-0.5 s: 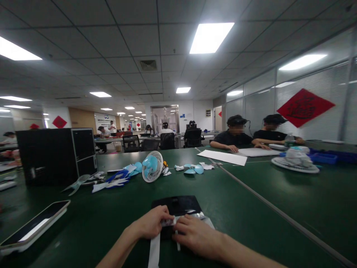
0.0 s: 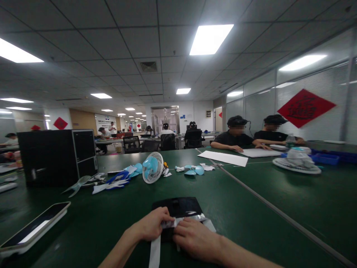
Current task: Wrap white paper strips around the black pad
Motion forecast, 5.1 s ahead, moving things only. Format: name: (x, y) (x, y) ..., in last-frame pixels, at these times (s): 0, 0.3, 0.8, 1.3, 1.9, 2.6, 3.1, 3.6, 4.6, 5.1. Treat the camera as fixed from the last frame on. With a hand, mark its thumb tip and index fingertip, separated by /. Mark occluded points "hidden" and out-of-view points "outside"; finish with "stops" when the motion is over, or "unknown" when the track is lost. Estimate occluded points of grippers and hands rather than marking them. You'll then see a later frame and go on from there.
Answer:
glossy black pad: (177, 216) (177, 216) (177, 216) (177, 216) (177, 216) (177, 216) (177, 216) (177, 216) (236, 205) (259, 214)
clear film with white paper strips: (179, 222) (178, 222) (179, 222) (178, 222) (179, 222) (178, 222) (178, 222) (178, 222) (227, 202) (250, 209)
left hand: (164, 227)/(175, 226) (163, 227)/(176, 226) (164, 226)/(176, 226) (164, 227)/(176, 225) (163, 226)/(177, 225) (161, 230)/(176, 229) (157, 238)/(168, 228) (153, 207)/(157, 203) (134, 198)/(135, 195) (133, 200)/(135, 196)
right hand: (178, 245)/(177, 244) (179, 244)/(176, 244) (181, 243)/(178, 244) (183, 243)/(177, 244) (191, 259)/(177, 258) (193, 245)/(185, 222) (198, 234)/(192, 225) (182, 206)/(179, 198) (238, 192)/(238, 194) (264, 200)/(268, 206)

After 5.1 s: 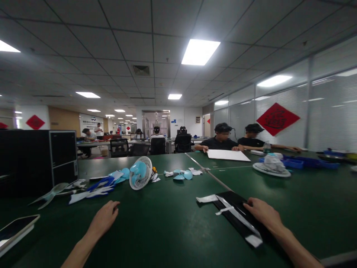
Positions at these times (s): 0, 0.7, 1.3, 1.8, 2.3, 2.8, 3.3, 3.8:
glossy black pad: (241, 216) (242, 215) (242, 215) (242, 215) (242, 215) (245, 213) (242, 206) (171, 230)
clear film with white paper strips: (233, 211) (234, 212) (234, 210) (220, 176) (207, 186) stops
left hand: (118, 208)/(120, 204) (119, 209)/(121, 204) (119, 211)/(120, 207) (119, 212)/(121, 207) (119, 213)/(122, 208) (120, 214)/(122, 209) (121, 213)/(123, 208) (134, 211)/(135, 206)
right hand: (245, 202)/(248, 208) (254, 230)/(255, 226) (249, 219)/(246, 218) (229, 187)/(227, 184) (203, 192)/(204, 192) (244, 202)/(247, 205) (247, 194)/(248, 199) (172, 214)/(171, 211)

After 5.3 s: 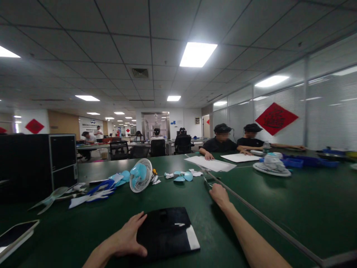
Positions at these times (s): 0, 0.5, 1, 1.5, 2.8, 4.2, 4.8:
clear film with white paper strips: hidden (198, 169) (160, 201) (159, 208) (164, 232) stops
left hand: (144, 258)/(146, 215) (144, 242)/(144, 210) (131, 195)/(139, 197) (140, 209)/(141, 215) (144, 238)/(147, 234) (146, 236)/(163, 235) (147, 235)/(163, 234)

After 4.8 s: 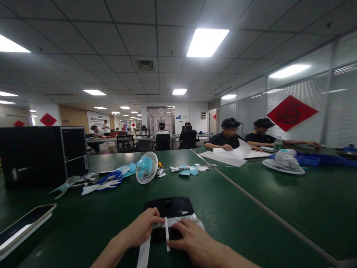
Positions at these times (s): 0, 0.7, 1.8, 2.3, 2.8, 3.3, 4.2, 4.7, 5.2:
glossy black pad: (170, 219) (170, 219) (170, 219) (170, 219) (170, 219) (169, 218) (228, 206) (248, 213) (248, 213)
clear film with white paper strips: (170, 223) (170, 222) (170, 222) (170, 222) (170, 222) (169, 223) (219, 203) (236, 207) (238, 206)
left hand: (154, 224)/(169, 224) (157, 225)/(167, 228) (152, 227)/(157, 228) (155, 224)/(162, 225) (154, 226)/(162, 226) (141, 205)/(145, 204) (132, 208)/(135, 203) stops
right hand: (180, 250)/(165, 246) (172, 248)/(163, 234) (200, 234)/(188, 222) (193, 235)/(186, 225) (191, 236)/(182, 221) (179, 213)/(173, 205) (229, 194)/(230, 194) (252, 198)/(256, 204) (260, 229)/(261, 227)

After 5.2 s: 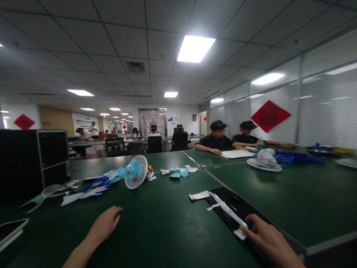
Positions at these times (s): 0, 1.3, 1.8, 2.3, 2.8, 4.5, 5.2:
glossy black pad: (233, 210) (233, 210) (233, 210) (233, 210) (234, 210) (162, 222) (161, 217)
clear film with white paper strips: (224, 205) (219, 199) (205, 168) (202, 175) (199, 182) stops
left hand: (119, 216)/(122, 211) (120, 217)/(123, 212) (120, 217)/(123, 211) (120, 217)/(123, 211) (120, 217)/(124, 212) (142, 255)/(142, 211) unknown
right hand: (242, 225)/(244, 223) (231, 198)/(228, 190) (213, 170)/(210, 165) unknown

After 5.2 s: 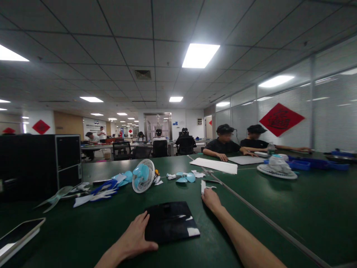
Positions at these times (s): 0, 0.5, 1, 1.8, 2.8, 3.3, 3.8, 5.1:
clear film with white paper strips: (208, 187) (209, 182) (196, 175) (167, 200) (168, 223) stops
right hand: (204, 194)/(204, 195) (213, 190)/(211, 192) (204, 179)/(202, 181) (186, 198)/(187, 202) (189, 218)/(187, 219) (189, 220)/(186, 219) (188, 219)/(186, 218) (176, 247)/(163, 239)

